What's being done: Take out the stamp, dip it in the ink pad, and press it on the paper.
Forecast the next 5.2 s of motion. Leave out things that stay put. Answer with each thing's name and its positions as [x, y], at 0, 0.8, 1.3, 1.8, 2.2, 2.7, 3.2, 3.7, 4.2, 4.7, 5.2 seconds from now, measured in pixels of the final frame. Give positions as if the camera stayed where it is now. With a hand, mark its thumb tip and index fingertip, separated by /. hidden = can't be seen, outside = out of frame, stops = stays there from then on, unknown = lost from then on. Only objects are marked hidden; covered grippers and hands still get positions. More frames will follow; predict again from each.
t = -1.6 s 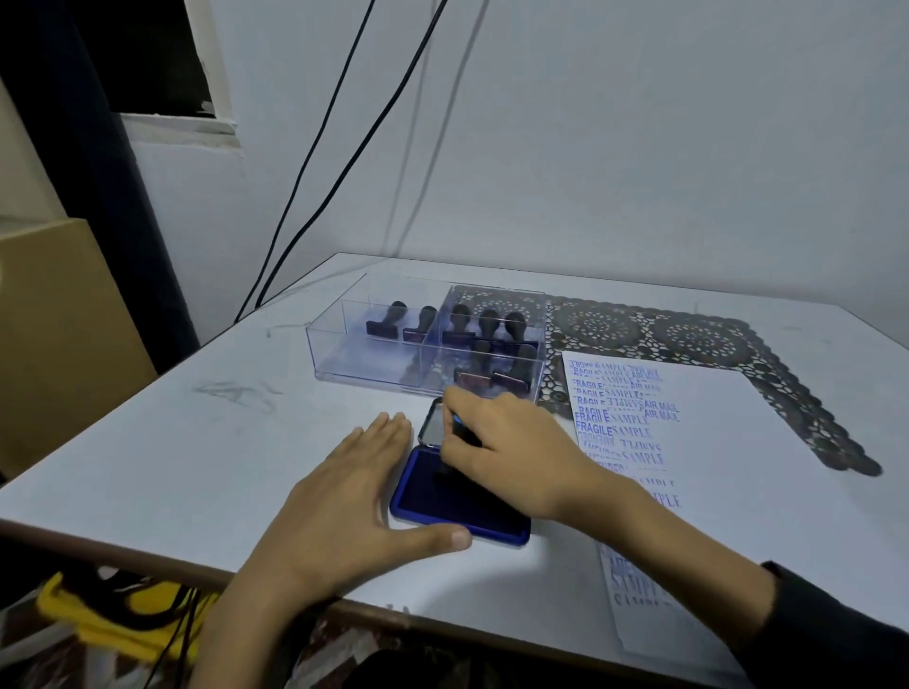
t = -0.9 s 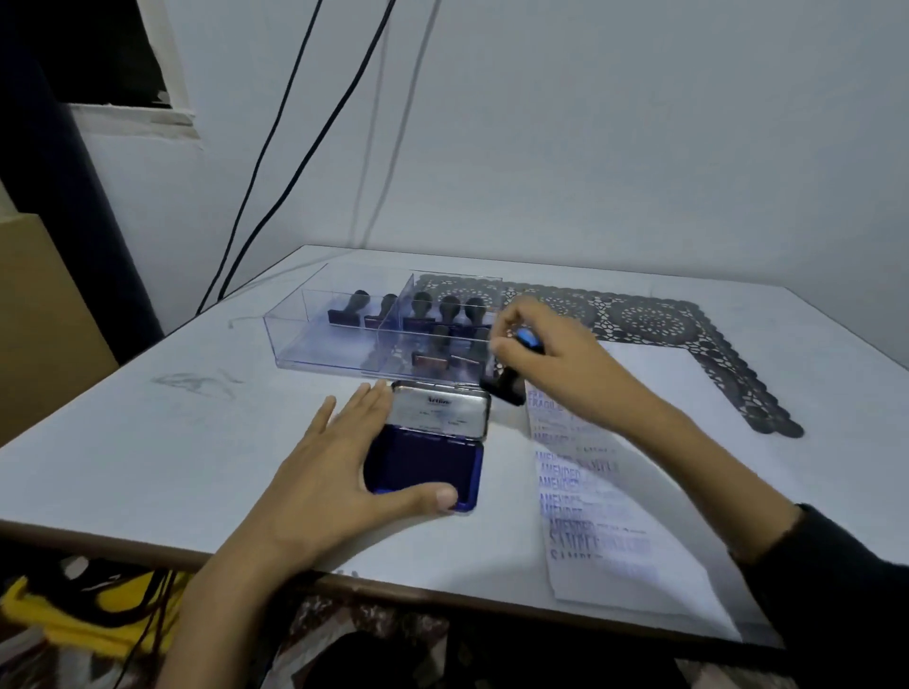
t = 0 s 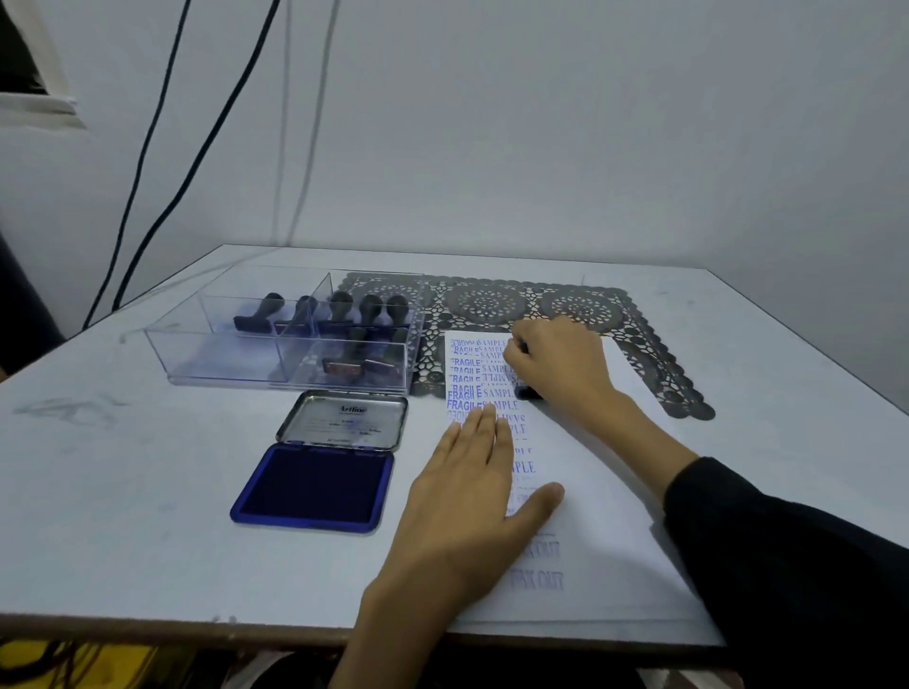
black rubber stamp with blue top: [524, 376] [518, 318] [316, 426] [293, 430] [282, 446] [297, 463] [501, 357] [532, 385] [547, 330] [400, 356] [306, 435]
left hand: [555, 479]/[509, 397] [391, 500]/[338, 370] [309, 531]/[274, 406] [310, 530]/[284, 413] [311, 532]/[291, 414] [311, 537]/[282, 410] [331, 537]/[292, 393] [557, 520]/[509, 413] [510, 506]/[469, 385] [318, 522]/[271, 393] [327, 529]/[291, 410]
right hand: [520, 335]/[529, 355] [490, 278]/[511, 303] [277, 408]/[307, 406] [261, 423]/[287, 425] [237, 420]/[297, 428] [268, 448]/[311, 446] [475, 334]/[507, 352] [517, 358]/[543, 370] [523, 291]/[549, 321] [380, 331]/[395, 335] [274, 411]/[310, 404]

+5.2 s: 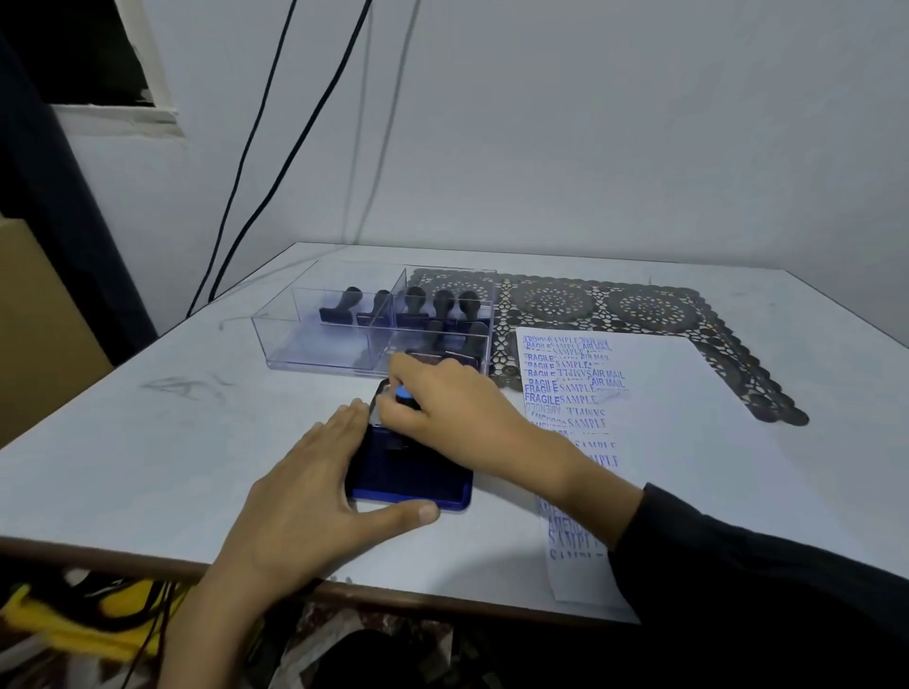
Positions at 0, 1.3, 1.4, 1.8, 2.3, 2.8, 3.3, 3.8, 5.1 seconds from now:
black rubber stamp with blue top: [402, 418] [626, 369] [628, 370] [626, 388] [643, 327] [459, 391] [388, 419] [459, 384] [630, 394]
left hand: [431, 505]/[385, 395] [635, 467]/[579, 380] [628, 475]/[576, 395] [633, 490]/[574, 399] [614, 477]/[562, 370] [459, 510]/[385, 373] [462, 511]/[419, 434] [481, 512]/[406, 361] [628, 481]/[584, 397]
right hand: [374, 394]/[406, 389] [603, 328]/[624, 353] [607, 328]/[628, 352] [609, 349]/[632, 370] [629, 284]/[649, 313] [423, 350]/[455, 380] [368, 387]/[382, 398] [423, 345]/[455, 370] [600, 363]/[636, 380]

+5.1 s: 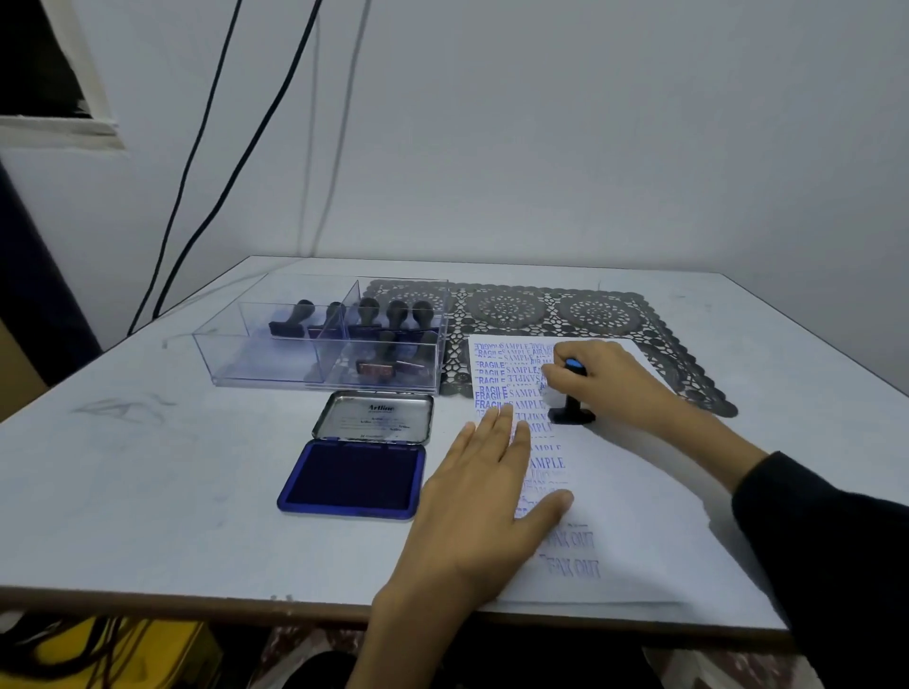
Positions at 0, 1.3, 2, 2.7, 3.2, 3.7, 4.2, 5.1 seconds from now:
black rubber stamp with blue top: [574, 395] [350, 450] [583, 385] [582, 382] [489, 337] [342, 429] [358, 436] [579, 420]
left hand: [567, 479]/[528, 399] [410, 510]/[367, 423] [568, 492]/[513, 378] [576, 503]/[532, 401] [402, 506]/[343, 374] [414, 517]/[366, 406] [415, 521]/[368, 401] [588, 531]/[531, 418]
right hand: [545, 366]/[578, 381] [326, 421]/[349, 428] [563, 347]/[594, 372] [559, 346]/[583, 370] [461, 294]/[485, 328] [312, 395]/[337, 409] [319, 409]/[343, 425] [554, 383]/[583, 404]

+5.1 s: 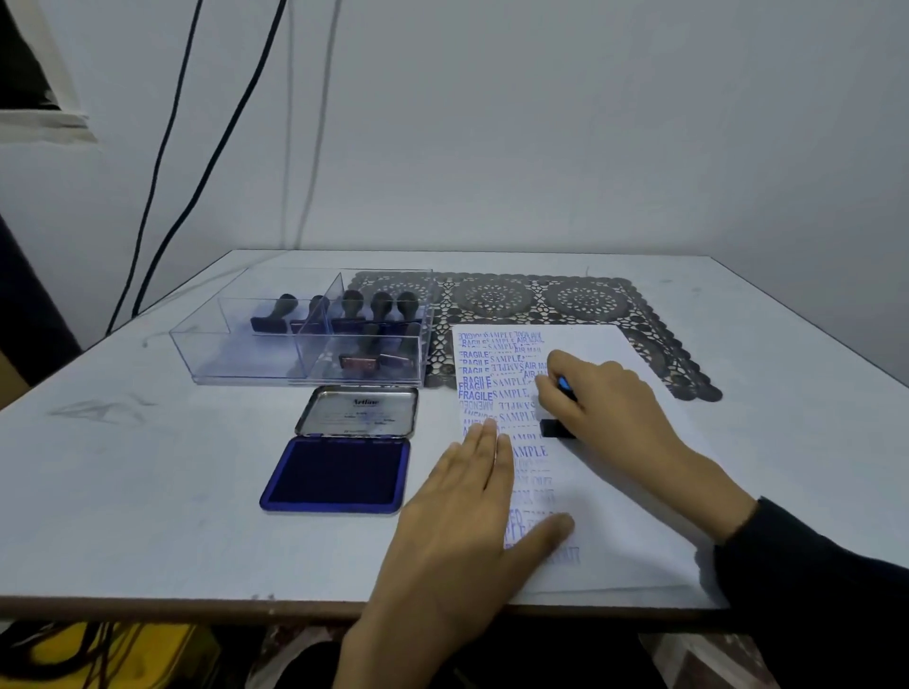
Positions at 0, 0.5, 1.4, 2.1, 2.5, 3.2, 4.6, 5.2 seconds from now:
black rubber stamp with blue top: [564, 409] [571, 362] [325, 415] [429, 399] [487, 390] [571, 423] [310, 418] [314, 437]
left hand: [570, 520]/[515, 408] [575, 507]/[512, 396] [405, 511]/[355, 407] [386, 509]/[346, 466] [430, 511]/[351, 362] [567, 498]/[519, 393] [388, 512]/[343, 429] [386, 512]/[347, 447]
right hand: [538, 372]/[567, 393] [550, 322]/[573, 350] [294, 388]/[322, 408] [297, 429]/[318, 427] [455, 360]/[472, 366] [541, 388]/[571, 400] [294, 386]/[312, 392] [291, 410]/[311, 408]

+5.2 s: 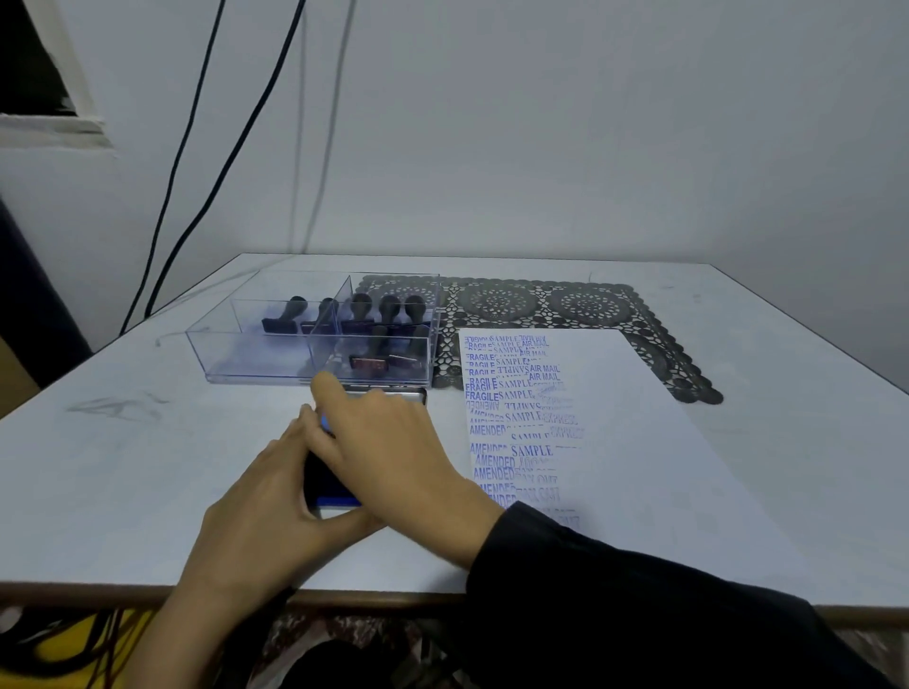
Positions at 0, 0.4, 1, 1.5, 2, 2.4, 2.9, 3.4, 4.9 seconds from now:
black rubber stamp with blue top: [328, 433] [456, 401] [595, 416] [579, 427] [582, 432] [605, 365] [493, 381] [333, 416] [578, 439]
left hand: [398, 506]/[360, 443] [448, 510]/[397, 369] [575, 492]/[529, 403] [580, 499]/[531, 399] [580, 491]/[531, 399] [552, 484]/[512, 374] [390, 500]/[333, 380] [392, 506]/[357, 419] [583, 510]/[522, 407]
right hand: [306, 407]/[325, 405] [435, 356]/[459, 383] [577, 381]/[607, 398] [561, 395]/[589, 406] [562, 398]/[591, 412] [588, 327]/[613, 349] [466, 339]/[492, 364] [327, 392]/[332, 387] [556, 403]/[589, 417]

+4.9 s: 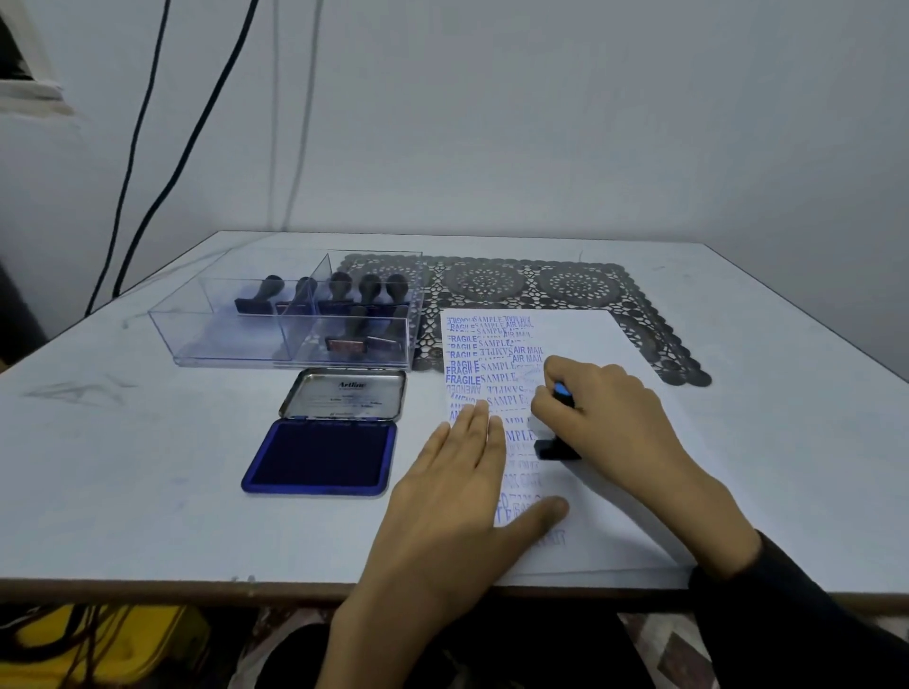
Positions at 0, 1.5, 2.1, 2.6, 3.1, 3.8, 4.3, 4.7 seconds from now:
black rubber stamp with blue top: [561, 423] [588, 363] [357, 398] [363, 394] [368, 389] [561, 436] [559, 448] [603, 395]
left hand: [562, 498]/[504, 391] [555, 484]/[502, 387] [357, 501]/[269, 377] [369, 498]/[270, 377] [378, 503]/[306, 364] [562, 518]/[499, 390] stops
right hand: [539, 387]/[572, 401] [568, 320]/[598, 350] [315, 365]/[356, 384] [297, 397]/[310, 400] [337, 358]/[368, 378] [534, 392]/[567, 419] [541, 410]/[574, 436] [573, 354]/[614, 384]

